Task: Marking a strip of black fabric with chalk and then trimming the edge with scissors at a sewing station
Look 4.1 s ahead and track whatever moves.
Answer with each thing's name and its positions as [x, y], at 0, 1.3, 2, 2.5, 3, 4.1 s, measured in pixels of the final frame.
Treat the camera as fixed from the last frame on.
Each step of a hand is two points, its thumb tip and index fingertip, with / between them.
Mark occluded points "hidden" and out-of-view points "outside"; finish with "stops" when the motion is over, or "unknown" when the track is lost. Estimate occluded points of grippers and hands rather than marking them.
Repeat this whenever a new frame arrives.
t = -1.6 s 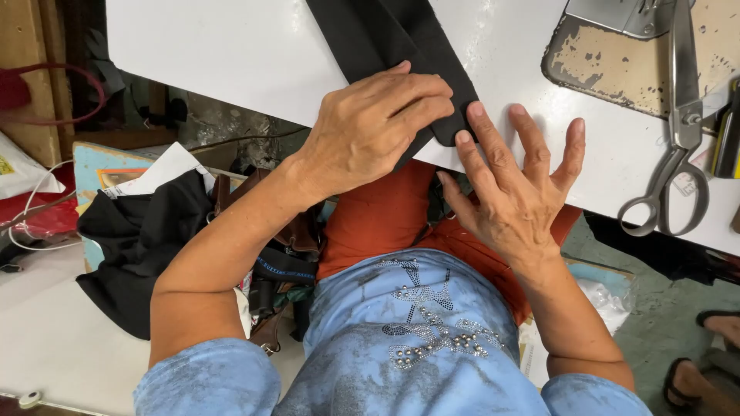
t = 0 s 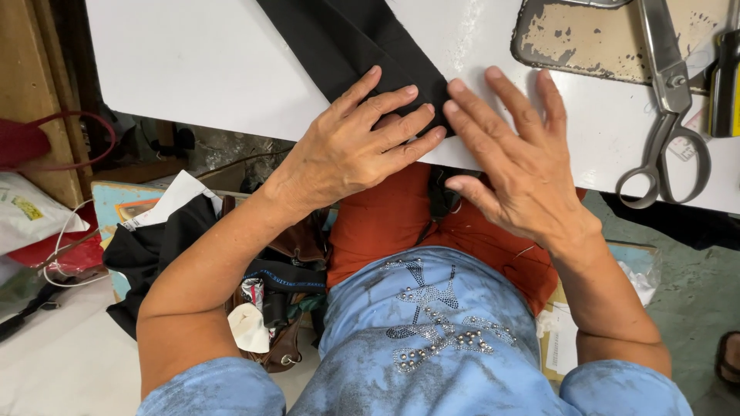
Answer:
black fabric strip with white label: [347, 40] outside outside outside [377, 35] [353, 44]
cream tailor's chalk: hidden hidden hidden [595, 98] [529, 105] [435, 89]
left hand: [416, 127]/[437, 130] [429, 123]/[452, 134] [424, 115]/[455, 128] [458, 113]/[481, 119] [435, 117]/[461, 128] [412, 121]/[435, 121]
right hand: [445, 184]/[448, 101] outside outside [597, 104]/[619, 65] [536, 98]/[547, 55] [446, 89]/[436, 72]

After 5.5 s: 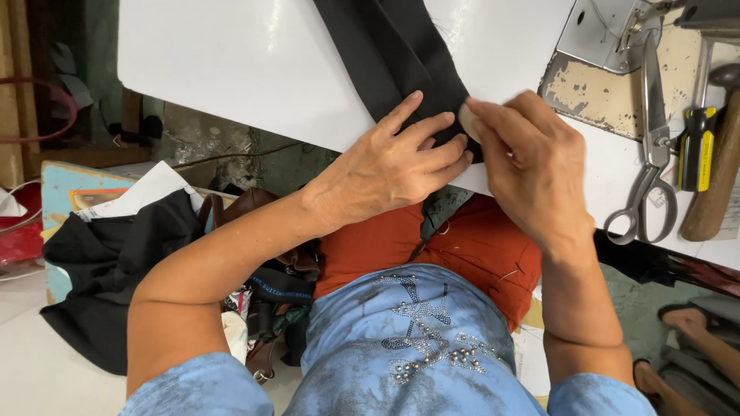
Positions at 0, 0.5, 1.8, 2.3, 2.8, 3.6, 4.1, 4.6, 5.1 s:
black fabric strip with white label: [387, 46] [404, 74] [412, 57] [383, 52] [373, 58] [370, 58] [368, 62] [365, 60] [356, 48]
cream tailor's chalk: [471, 121] hidden hidden hidden hidden [572, 147] [518, 104] [499, 126] [486, 120]
left hand: [443, 144]/[462, 152] [452, 145]/[485, 146] [430, 162]/[432, 116] [437, 166]/[442, 107] [465, 214]/[460, 118] [473, 207]/[479, 128] [471, 205]/[478, 129] [472, 203]/[475, 128] [475, 205]/[473, 125]
right hand: [482, 115]/[473, 103] [530, 164]/[486, 138] [522, 162]/[482, 138] [516, 162]/[483, 137] [516, 160]/[483, 138] [568, 138]/[574, 105] [513, 106]/[521, 77] [495, 128]/[497, 113] [476, 117]/[476, 107]

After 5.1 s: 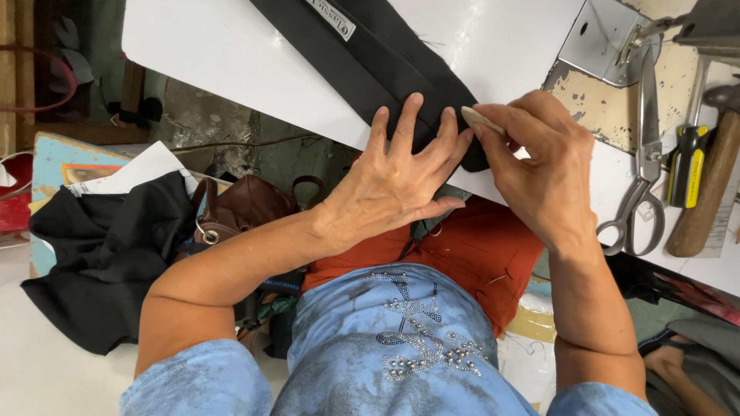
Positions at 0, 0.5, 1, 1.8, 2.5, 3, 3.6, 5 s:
black fabric strip with white label: [358, 40] [360, 46] [357, 48] [345, 50] [331, 73] [330, 71] [328, 71] [354, 77]
cream tailor's chalk: [481, 120] [513, 137] [507, 157] [486, 168] [500, 161] [481, 97] [434, 83] [463, 150]
left hand: [466, 206]/[469, 124] [468, 208]/[470, 128] [474, 180]/[466, 138] [412, 126]/[421, 107] [451, 205]/[459, 116] [454, 198]/[459, 112] [458, 196]/[456, 109] [414, 182]/[408, 94]
right hand: [472, 116]/[472, 106] [506, 133]/[512, 125] [507, 166]/[510, 155] [488, 166]/[493, 163] [499, 162]/[496, 152] [490, 95]/[487, 83] [444, 80]/[441, 78] [468, 146]/[467, 143]

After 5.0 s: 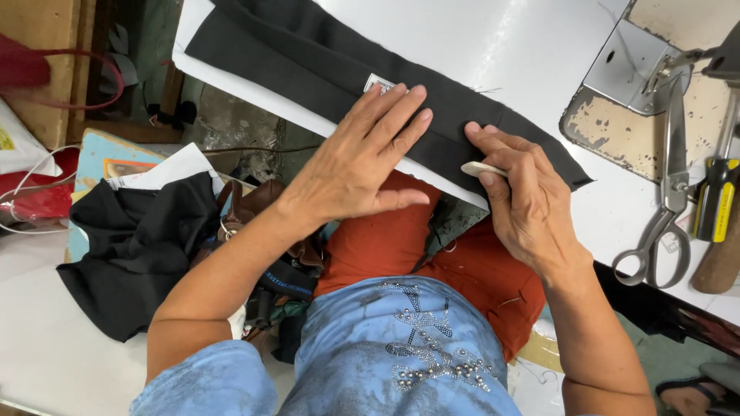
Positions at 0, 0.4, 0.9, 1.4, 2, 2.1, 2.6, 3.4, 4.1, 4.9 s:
black fabric strip with white label: [382, 95] [390, 100] [390, 100] [391, 97] [390, 97] [391, 97] [429, 110] stops
cream tailor's chalk: [482, 170] [484, 169] [512, 127] [488, 112] [452, 97] [421, 84] [506, 142] [478, 161] [480, 158] [477, 103]
left hand: [432, 198]/[432, 113] [450, 221]/[449, 124] [453, 211]/[466, 125] [460, 201]/[464, 119] [462, 202]/[461, 121] [462, 201]/[462, 121] [488, 219]/[493, 137] [435, 190]/[429, 105] [451, 208]/[453, 115] [460, 197]/[452, 110]
right hand: [488, 166]/[487, 164] [489, 167]/[489, 165] [513, 126]/[521, 125] [494, 111]/[492, 102] [459, 94]/[456, 88] [434, 81]/[430, 79] [514, 143]/[517, 135] [482, 157]/[483, 155] [485, 154]/[484, 149] [479, 103]/[485, 92]

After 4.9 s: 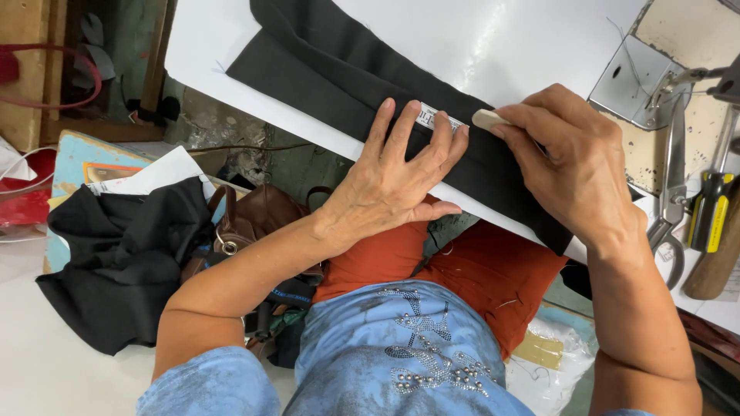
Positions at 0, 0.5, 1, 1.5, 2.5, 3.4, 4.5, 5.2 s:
black fabric strip with white label: [437, 121] [435, 121] [436, 121] [454, 135] [512, 171] [526, 174] [513, 169] [524, 179]
cream tailor's chalk: [489, 119] [465, 105] [508, 130] [483, 162] [505, 199] [519, 211] [535, 131] [558, 166]
left hand: [466, 210]/[463, 125] [467, 209]/[462, 124] [471, 211]/[463, 123] [460, 219]/[469, 151] [470, 193]/[482, 122] [496, 241]/[527, 159] [508, 235]/[524, 158] [509, 236]/[530, 159]
right hand: [492, 119]/[498, 109] [466, 104]/[467, 96] [508, 130]/[515, 120] [493, 164]/[490, 150] [516, 198]/[517, 173] [531, 209]/[528, 201] [542, 133]/[542, 139] [561, 165]/[565, 168]

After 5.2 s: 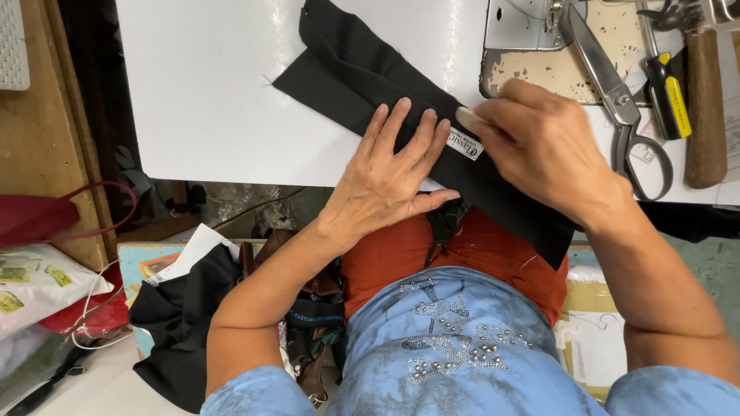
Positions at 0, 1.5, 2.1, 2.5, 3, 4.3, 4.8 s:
cream tailor's chalk: [471, 118] [444, 165] [445, 168] [446, 168] [448, 167] [402, 93] [451, 104]
left hand: [464, 195]/[445, 122] [390, 160]/[378, 102] [410, 199]/[396, 115] [434, 203]/[411, 110] [439, 202]/[425, 117] [439, 197]/[420, 115] [443, 200]/[424, 120]
right hand: [471, 116]/[478, 116] [450, 154]/[447, 151] [451, 159]/[444, 146] [450, 160]/[448, 154] [451, 162]/[448, 154] [403, 90]/[408, 93] [457, 103]/[467, 98]

